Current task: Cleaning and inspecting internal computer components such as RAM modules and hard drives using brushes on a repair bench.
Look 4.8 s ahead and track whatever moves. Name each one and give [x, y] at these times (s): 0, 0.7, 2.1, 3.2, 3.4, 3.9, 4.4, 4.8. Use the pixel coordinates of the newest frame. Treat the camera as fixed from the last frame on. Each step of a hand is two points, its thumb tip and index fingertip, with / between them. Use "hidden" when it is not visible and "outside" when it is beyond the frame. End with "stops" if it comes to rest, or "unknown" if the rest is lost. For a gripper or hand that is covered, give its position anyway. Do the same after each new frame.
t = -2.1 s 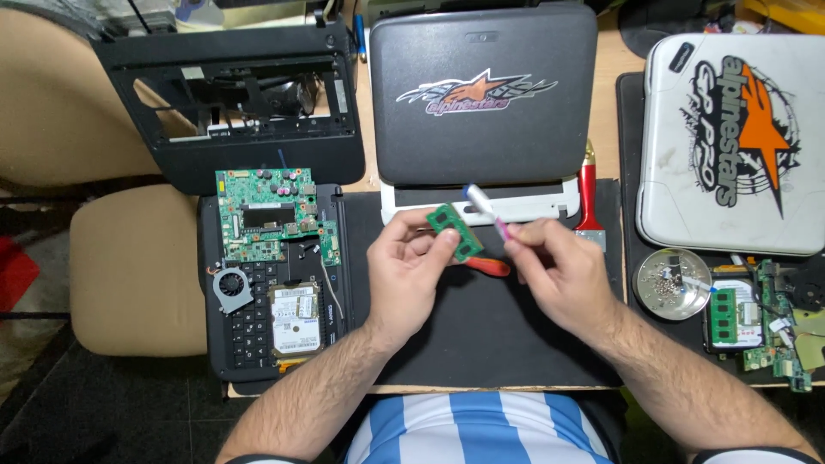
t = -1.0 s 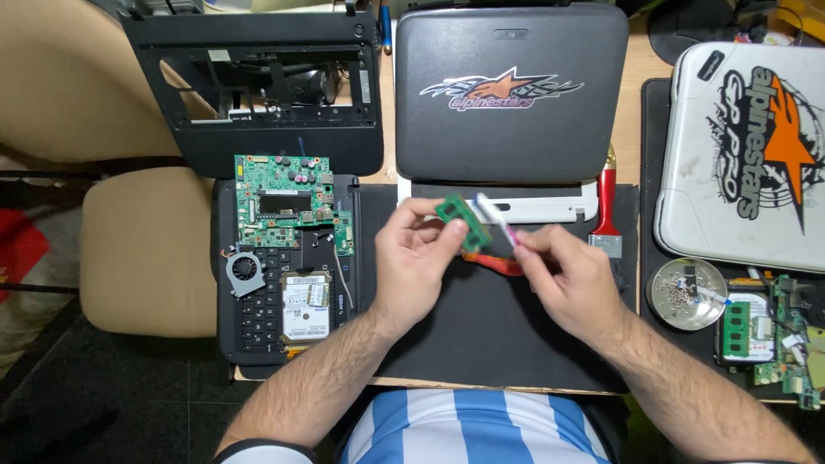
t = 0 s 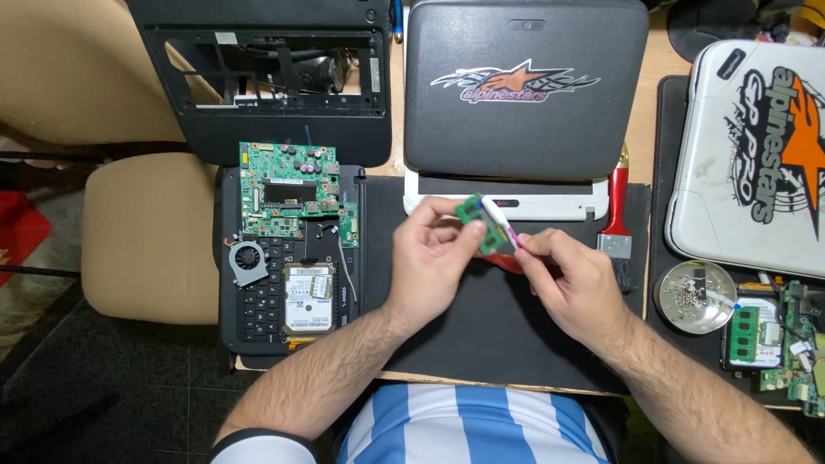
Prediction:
green RAM module: [481, 224] [482, 227] [457, 213] [504, 238] [511, 244] [490, 233] [492, 232] [486, 227]
white and pink toothbrush: [512, 236] [511, 237] [509, 242] [544, 221] [537, 234] [523, 236] [519, 238] [515, 238]
left hand: [478, 224]/[471, 209] [477, 226]/[472, 212] [457, 210]/[453, 201] [503, 244]/[511, 249] [508, 251]/[523, 261] [485, 234]/[485, 218] [488, 233]/[487, 211] [481, 226]/[480, 204]
right hand: [521, 247]/[521, 252] [518, 247]/[521, 253] [519, 259]/[522, 260] [551, 247]/[554, 229] [525, 266]/[542, 239] [528, 257]/[534, 242] [528, 250]/[521, 245] [521, 247]/[518, 251]

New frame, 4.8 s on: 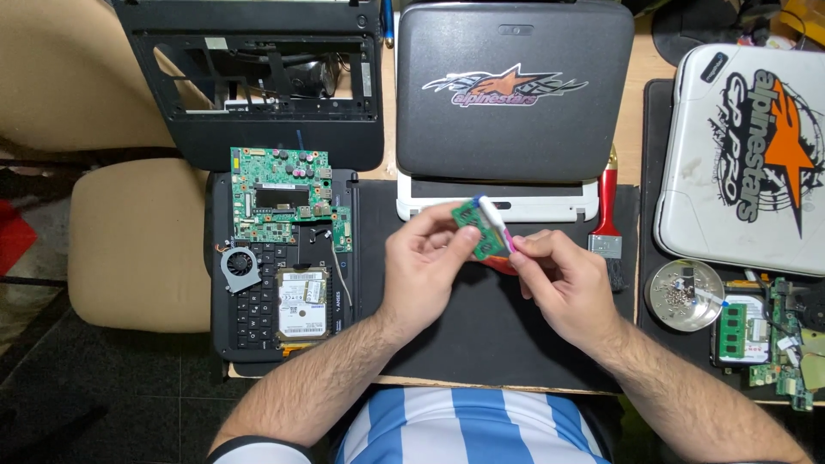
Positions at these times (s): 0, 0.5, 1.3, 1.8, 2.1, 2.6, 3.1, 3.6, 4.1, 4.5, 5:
green RAM module: [478, 229] [457, 213] [475, 228] [472, 227] [482, 232] [477, 232] [450, 214] [462, 222] [471, 230] [478, 238] [452, 215]
white and pink toothbrush: [507, 240] [503, 242] [506, 240] [505, 242] [526, 225] [512, 236] [502, 252] [515, 239] [503, 242] [505, 241] [496, 244]
left hand: [473, 229]/[472, 206] [451, 215]/[450, 195] [470, 229]/[466, 207] [468, 226]/[465, 205] [478, 232]/[478, 210] [473, 233]/[471, 212] [450, 216]/[448, 196] [457, 224]/[455, 205] [469, 232]/[467, 211] [476, 235]/[474, 214] [450, 216]/[447, 198]
right hand: [513, 249]/[510, 253] [509, 251]/[511, 257] [517, 252]/[517, 259] [515, 254]/[516, 260] [531, 238]/[530, 238] [515, 247]/[521, 244] [506, 258]/[507, 258] [524, 254]/[519, 247] [511, 254]/[510, 251] stops

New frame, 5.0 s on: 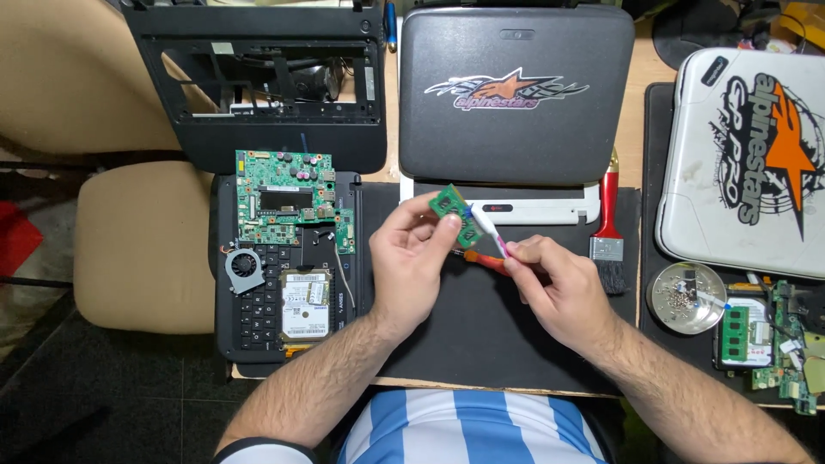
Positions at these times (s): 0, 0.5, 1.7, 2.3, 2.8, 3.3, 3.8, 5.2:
green RAM module: [456, 217] [473, 222] [463, 217] [508, 254] [505, 282] [289, 320] [248, 328] hidden
white and pink toothbrush: [500, 245] [508, 240] [519, 238] [540, 232] [531, 238] [565, 226] [595, 224] [533, 261]
left hand: [454, 217]/[450, 199] [470, 224]/[466, 206] [459, 217]/[457, 199] [507, 255]/[505, 220] [503, 300]/[504, 249] [314, 341]/[274, 298] [254, 360]/[239, 317] [314, 305]/[304, 289]
right hand: [511, 252]/[513, 255] [514, 253]/[514, 255] [521, 250]/[527, 251] [532, 258]/[548, 231] [517, 271]/[542, 246] [550, 248]/[569, 225] [576, 233]/[573, 244] [526, 270]/[539, 253]

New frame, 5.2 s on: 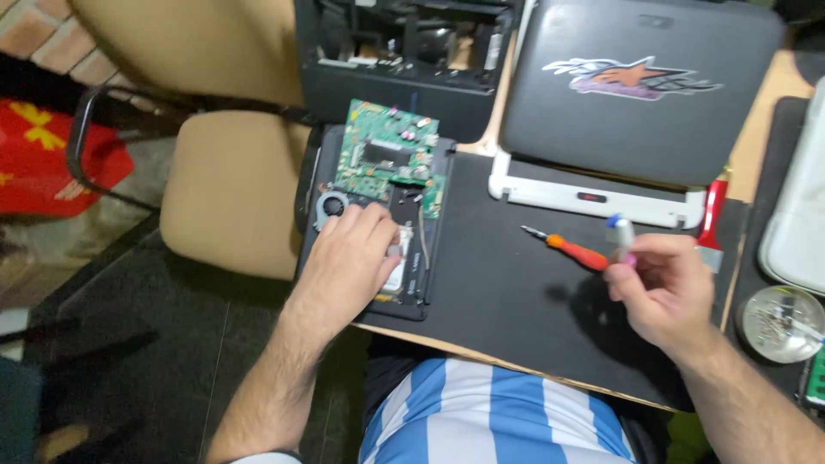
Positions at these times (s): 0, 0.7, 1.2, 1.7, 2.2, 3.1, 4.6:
white and pink toothbrush: [627, 255] [674, 230] [672, 241] [623, 240] [624, 239] [620, 236] [634, 220]
small wireless card with white label: hidden [620, 227] [609, 241] [591, 205] [592, 208] [582, 199] [591, 209]
left hand: [395, 260]/[390, 242] [627, 228]/[625, 201] [621, 243]/[621, 233] [597, 201]/[600, 192] [597, 202]/[601, 195] [586, 195]/[593, 188] [598, 207]/[601, 199]
right hand: [615, 264]/[635, 248] [652, 242]/[661, 223] [629, 252]/[650, 228] [628, 251]/[626, 226] [629, 249]/[625, 240] [628, 248]/[623, 243] [646, 232]/[638, 226]

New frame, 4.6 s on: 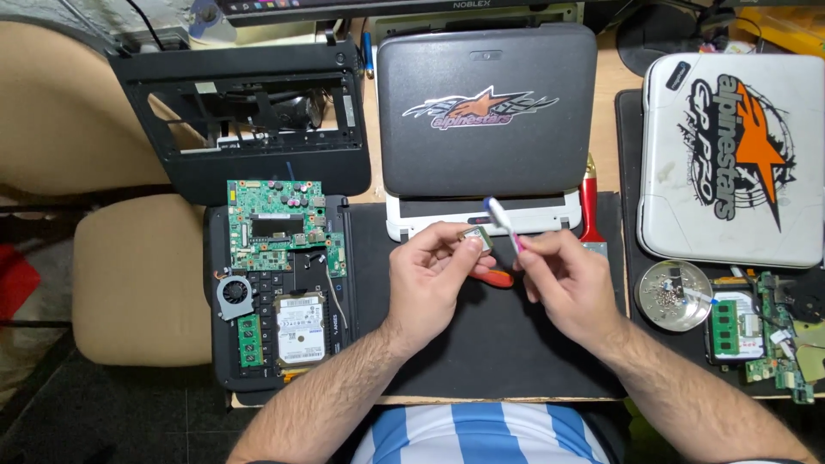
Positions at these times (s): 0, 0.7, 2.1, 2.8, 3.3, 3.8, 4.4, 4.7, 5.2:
white and pink toothbrush: [516, 241] [511, 258] [515, 256] [507, 260] [509, 259] [509, 260] [514, 254] [514, 257] [507, 257]
small wireless card with white label: [476, 240] [470, 235] [473, 234] [462, 222] [465, 228] [465, 232] [475, 239] [473, 236] [465, 231]
left hand: [476, 242]/[479, 231] [471, 241]/[473, 232] [467, 234]/[476, 227] [458, 227]/[463, 215] [467, 232]/[467, 221] [466, 234]/[467, 223] [475, 242]/[475, 230] [473, 242]/[475, 231] [468, 238]/[469, 223]
right hand: [528, 251]/[520, 247] [520, 263]/[516, 262] [523, 269]/[523, 258] [514, 270]/[511, 263] [515, 267]/[512, 263] [512, 268]/[508, 267] [516, 262]/[514, 261] [517, 263]/[517, 263] [509, 266]/[509, 264]

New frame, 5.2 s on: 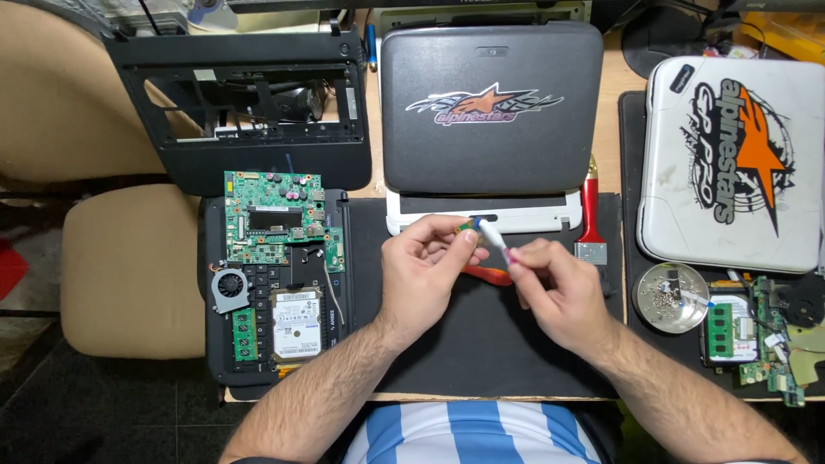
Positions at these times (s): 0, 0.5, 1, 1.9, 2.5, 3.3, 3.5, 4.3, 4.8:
white and pink toothbrush: [509, 255] [505, 260] [508, 256] [515, 253] [512, 249] [511, 254] [509, 259] [533, 245] [510, 252]
small wireless card with white label: [468, 228] [467, 228] [466, 229] [472, 224] [481, 235] [472, 227] [470, 225] [511, 258] [474, 228]
left hand: [471, 235]/[472, 220] [470, 234]/[472, 221] [470, 236]/[471, 224] [470, 228]/[474, 209] [481, 238]/[485, 225] [473, 231]/[480, 221] [471, 232]/[476, 221] [509, 265]/[514, 242] [475, 236]/[474, 219]
right hand: [511, 264]/[511, 262] [508, 267]/[508, 267] [512, 263]/[509, 261] [520, 267]/[518, 252] [519, 263]/[515, 254] [515, 262]/[515, 256] [513, 267]/[512, 261] [523, 268]/[540, 248] [518, 267]/[515, 253]

